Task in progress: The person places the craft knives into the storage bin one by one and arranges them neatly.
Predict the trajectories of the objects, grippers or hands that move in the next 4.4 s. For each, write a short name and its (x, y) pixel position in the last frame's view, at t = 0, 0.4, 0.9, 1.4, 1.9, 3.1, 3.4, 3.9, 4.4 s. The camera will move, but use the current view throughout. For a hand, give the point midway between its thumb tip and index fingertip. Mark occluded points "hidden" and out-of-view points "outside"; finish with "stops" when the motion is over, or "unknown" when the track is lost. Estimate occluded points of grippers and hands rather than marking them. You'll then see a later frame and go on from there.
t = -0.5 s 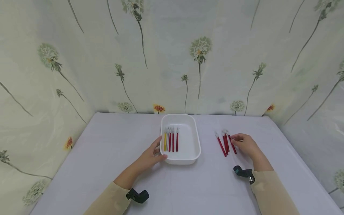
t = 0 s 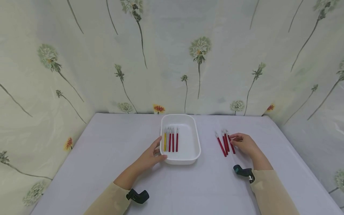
red craft knife with clear cap: (232, 144) (233, 144) (233, 143) (233, 142) (226, 139) (195, 133) (187, 133) (179, 135) (177, 137)
right hand: (234, 139) (234, 140) (234, 139) (234, 137) (229, 134) (200, 128) (192, 128) (184, 131) (181, 133)

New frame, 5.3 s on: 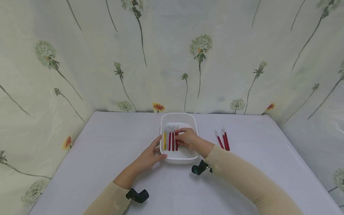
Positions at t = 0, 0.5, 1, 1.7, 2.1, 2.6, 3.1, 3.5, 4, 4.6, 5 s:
red craft knife with clear cap: (177, 139) (177, 139) (179, 141) (187, 142) stops
right hand: (181, 134) (181, 134) (181, 134) (186, 126) (195, 123) (209, 126) (224, 129) (230, 132) (231, 134) stops

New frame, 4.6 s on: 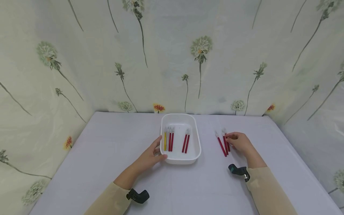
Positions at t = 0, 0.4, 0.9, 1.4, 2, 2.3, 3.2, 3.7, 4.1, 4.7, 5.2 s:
red craft knife with clear cap: (227, 141) (228, 141) (229, 140) (229, 138) (218, 132) (209, 132) (187, 132) (180, 133) (179, 135) stops
right hand: (231, 137) (231, 138) (232, 137) (232, 132) (222, 127) (213, 127) (192, 128) (185, 129) (183, 131) (183, 132) (182, 134)

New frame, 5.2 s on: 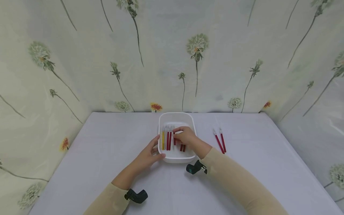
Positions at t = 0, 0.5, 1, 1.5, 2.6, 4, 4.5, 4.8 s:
right hand: (179, 132) (179, 133) (179, 133) (180, 131) (204, 126) (226, 137) stops

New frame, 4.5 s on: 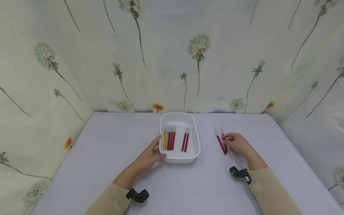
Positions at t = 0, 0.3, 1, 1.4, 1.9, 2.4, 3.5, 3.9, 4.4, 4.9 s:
red craft knife with clear cap: (225, 142) (225, 142) (227, 141) (228, 138) (223, 134) (213, 132) (185, 131) (178, 133) stops
right hand: (227, 139) (227, 140) (230, 138) (231, 134) (226, 130) (217, 129) (191, 128) (184, 130) (183, 131) (183, 133)

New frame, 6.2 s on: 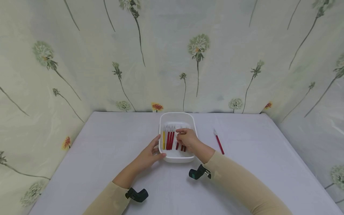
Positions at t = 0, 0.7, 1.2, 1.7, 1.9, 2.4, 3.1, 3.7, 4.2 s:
right hand: (183, 132) (188, 126) (198, 126) (211, 128) (215, 129) (222, 132) (221, 137) stops

